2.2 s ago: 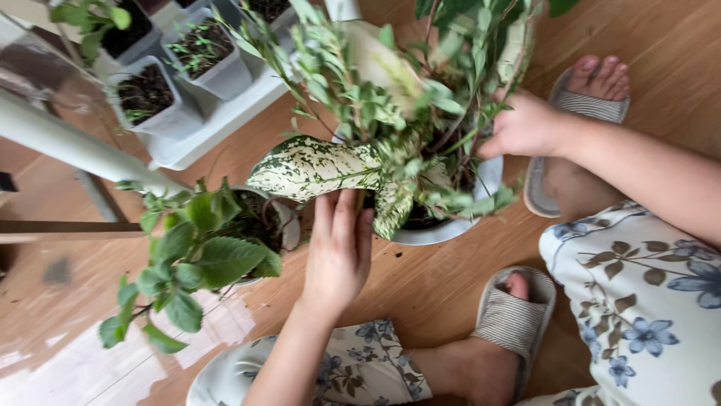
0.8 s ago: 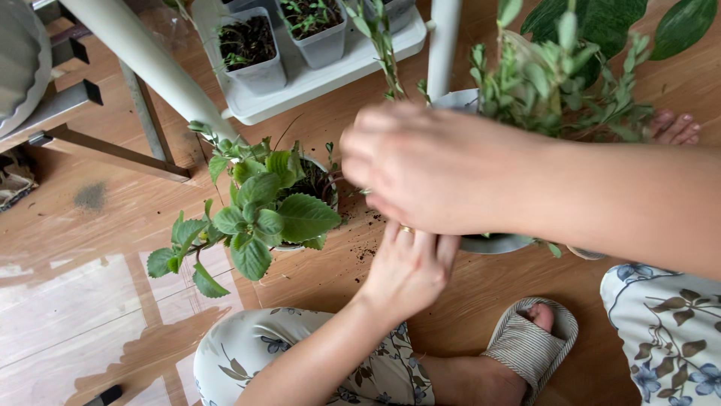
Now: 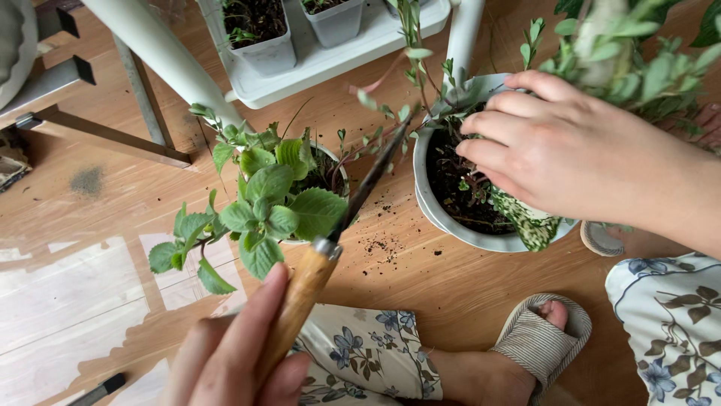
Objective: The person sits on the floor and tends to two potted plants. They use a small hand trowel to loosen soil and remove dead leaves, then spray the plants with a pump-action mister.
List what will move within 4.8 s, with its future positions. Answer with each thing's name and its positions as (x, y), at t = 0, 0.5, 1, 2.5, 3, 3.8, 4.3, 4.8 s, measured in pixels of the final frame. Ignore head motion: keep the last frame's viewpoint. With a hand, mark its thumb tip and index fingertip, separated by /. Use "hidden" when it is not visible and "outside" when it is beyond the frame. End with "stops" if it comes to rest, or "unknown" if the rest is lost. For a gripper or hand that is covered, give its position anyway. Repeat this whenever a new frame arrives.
small wooden-handled trowel: (323, 250) (382, 271) (377, 287) stops
red-stemmed plant cutting: hidden hidden hidden (380, 229) (419, 231) (331, 196) (346, 235) (346, 207)
left hand: (302, 354)/(270, 285) (375, 270)/(364, 264) (312, 221)/(308, 232) (304, 228)/(304, 216) (314, 215)/(322, 203) (288, 203)/(295, 194) (313, 234)/(308, 219) (328, 208)/(326, 193)
right hand: (486, 170)/(467, 141) (381, 175)/(383, 164) (367, 144)/(339, 134) (344, 214)/(355, 220) (364, 215)/(358, 202) (343, 188)/(350, 181) (344, 227)/(346, 213) (358, 196)/(350, 182)

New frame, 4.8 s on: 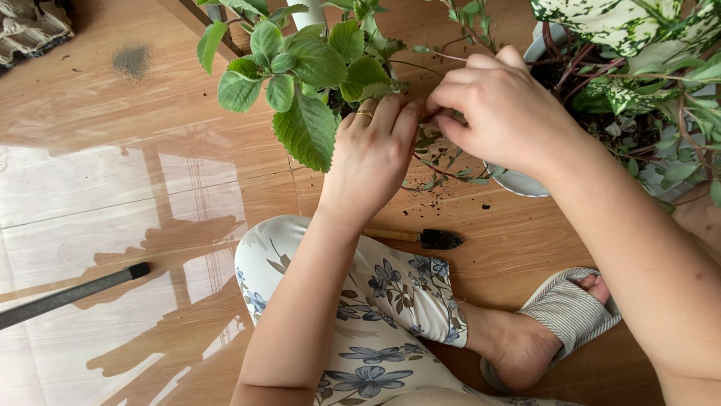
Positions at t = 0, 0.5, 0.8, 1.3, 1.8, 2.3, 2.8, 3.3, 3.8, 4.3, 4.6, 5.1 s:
small wooden-handled trowel: (417, 238) (417, 238) (417, 238) (417, 238) (417, 238) (417, 238) (417, 238) (417, 238) (429, 229) (411, 163) (392, 94) (394, 93)
red-stemmed plant cutting: (426, 131) (425, 125) (432, 128) (403, 134) (395, 111) (383, 172) (507, 200) (381, 97) (437, 110) (416, 132) (412, 134) (411, 147)
left hand: (406, 127)/(411, 107) (412, 126)/(410, 112) (418, 137)/(414, 129) (374, 189)/(350, 126) (378, 139)/(375, 126) (374, 103)/(373, 107) (381, 96)/(379, 97) (436, 221)/(423, 207) (398, 233)/(396, 229) (317, 158)/(327, 132) (355, 132)/(369, 89) (354, 129)/(368, 95)
right hand: (441, 123)/(436, 104) (436, 120)/(444, 110) (439, 98)/(453, 98) (438, 115)/(442, 97) (413, 110)/(410, 95) (378, 184)/(385, 147) (399, 143)/(404, 131) (401, 96)/(400, 85) (434, 76)/(429, 62) (429, 83)/(408, 85) (426, 101)/(402, 95) (420, 110)/(395, 108)

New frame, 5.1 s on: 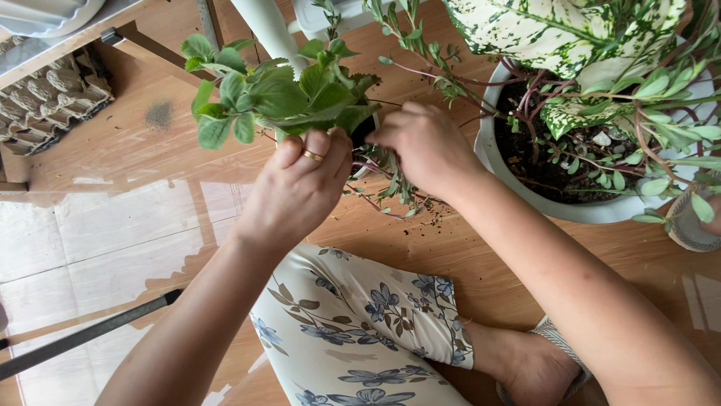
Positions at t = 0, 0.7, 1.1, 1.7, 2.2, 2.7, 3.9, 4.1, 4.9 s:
small wooden-handled trowel: (359, 133) (354, 138) (352, 141) (334, 149) (327, 155) (338, 149) (332, 157) (329, 160) (314, 166)
red-stemmed plant cutting: (395, 175) (388, 184) (388, 185) (382, 167) (381, 173) (364, 156) (359, 156) (354, 157) (361, 158)
left hand: (328, 170)/(336, 137) (319, 164)/(330, 142) (319, 172)/(329, 145) (304, 180)/(314, 144) (293, 189)/(303, 152) (309, 183)/(319, 146) (306, 188)/(315, 151) (302, 195)/(313, 156) (290, 197)/(296, 162)
right hand: (399, 140)/(375, 140) (386, 151)/(372, 150) (393, 144)/(376, 146) (388, 118)/(371, 126) (381, 110)/(375, 123) (383, 126)/(375, 123) (384, 130)/(377, 117) (381, 137)/(372, 116) (387, 119)/(374, 118)

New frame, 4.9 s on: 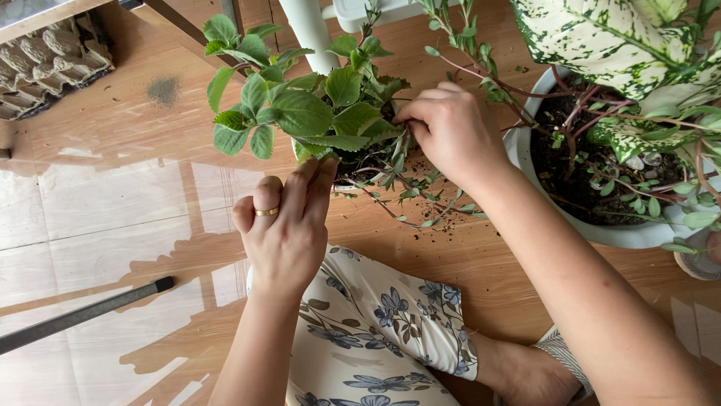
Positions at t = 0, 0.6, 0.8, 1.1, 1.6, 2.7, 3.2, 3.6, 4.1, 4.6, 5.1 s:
small wooden-handled trowel: (341, 160) (362, 154) (365, 152) hidden hidden hidden (312, 174) (245, 217) (196, 217) (220, 222) (229, 221)
red-stemmed plant cutting: (399, 156) (397, 154) (399, 155) (399, 159) (398, 157) (383, 157) stops
left hand: (314, 189)/(325, 154) (334, 188)/(343, 155) (338, 189)/(347, 153) (334, 185)/(340, 146) (334, 190)/(341, 150) (307, 196)/(316, 164) (288, 201)/(304, 173) (226, 237)/(228, 227) (188, 241)/(184, 232) (208, 237)/(207, 228) (215, 237)/(212, 230)
right hand: (414, 119)/(402, 116) (421, 120)/(403, 116) (419, 121)/(402, 117) (421, 122)/(404, 121) (418, 124)/(404, 121) (408, 146)/(407, 122) (389, 160)/(384, 123) (345, 189)/(342, 181) (338, 157)/(347, 154) (318, 223)/(322, 212) (313, 196)/(312, 186)

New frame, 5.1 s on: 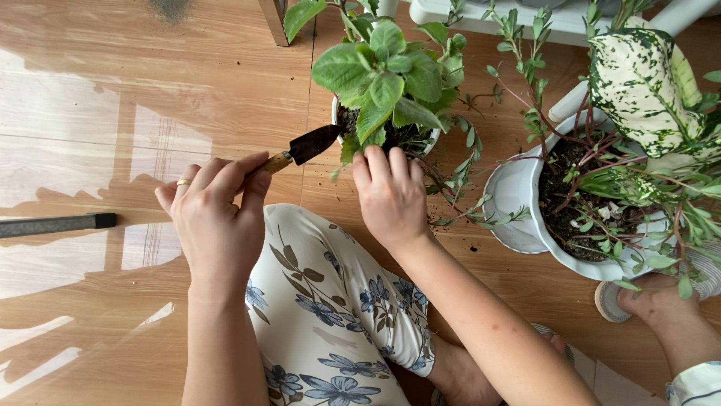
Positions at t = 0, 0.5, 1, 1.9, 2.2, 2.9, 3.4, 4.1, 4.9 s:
small wooden-handled trowel: (287, 157) (306, 158) (310, 163) (353, 129) (362, 127) (356, 130) (351, 142) (364, 143) (359, 133)
small round green leaf: hidden hidden hidden (359, 143) (359, 143) (377, 159) (387, 220) (395, 243) (395, 243)
left hand: (268, 169)/(265, 159) (286, 169)/(286, 158) (288, 170)/(287, 161) (320, 140)/(345, 126) (334, 135)/(364, 120) (329, 133)/(360, 120) (330, 146)/(334, 135) (357, 140)/(354, 136) (347, 133)/(342, 135)
right hand: (363, 164)/(364, 153) (391, 172)/(395, 163) (378, 163)/(378, 147) (373, 153)/(375, 136) (376, 158)/(376, 146) (396, 157)/(392, 152) (404, 237)/(409, 209) (461, 93)/(471, 84) (470, 97)/(472, 80)

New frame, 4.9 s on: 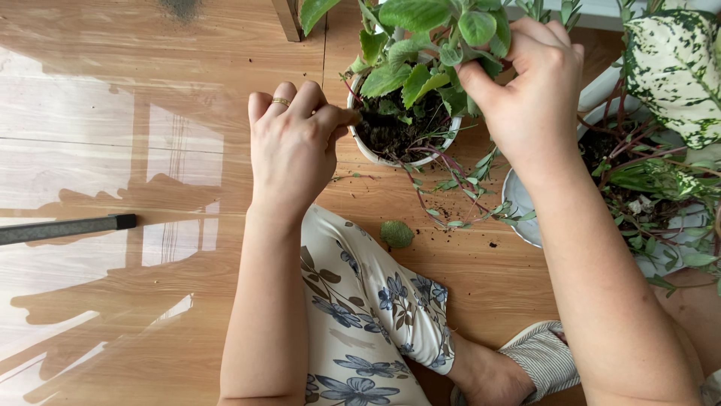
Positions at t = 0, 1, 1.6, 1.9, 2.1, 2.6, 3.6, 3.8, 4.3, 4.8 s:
small wooden-handled trowel: (359, 117) (343, 118) (317, 59) (360, 50) (325, 91) (357, 61) (301, 62) (296, 66) (245, 5) (245, 16)
left hand: (347, 118)/(342, 119) (326, 117)/(319, 118) (290, 52)/(269, 48) (352, 49)/(335, 55) (309, 82)/(295, 85) (338, 63)/(336, 57) (273, 63)/(265, 62) (262, 62)/(257, 59) (210, 15)/(215, 26) (218, 13)/(228, 32)
right hand: (475, 75)/(476, 57) (456, 112)/(481, 71) (443, 161)/(426, 145) (469, 177)/(452, 139) (470, 182)/(450, 147) (467, 192)/(449, 150) (441, 121)/(448, 58) (451, 121)/(467, 41) (435, 204)/(448, 191) (456, 211)/(456, 204)

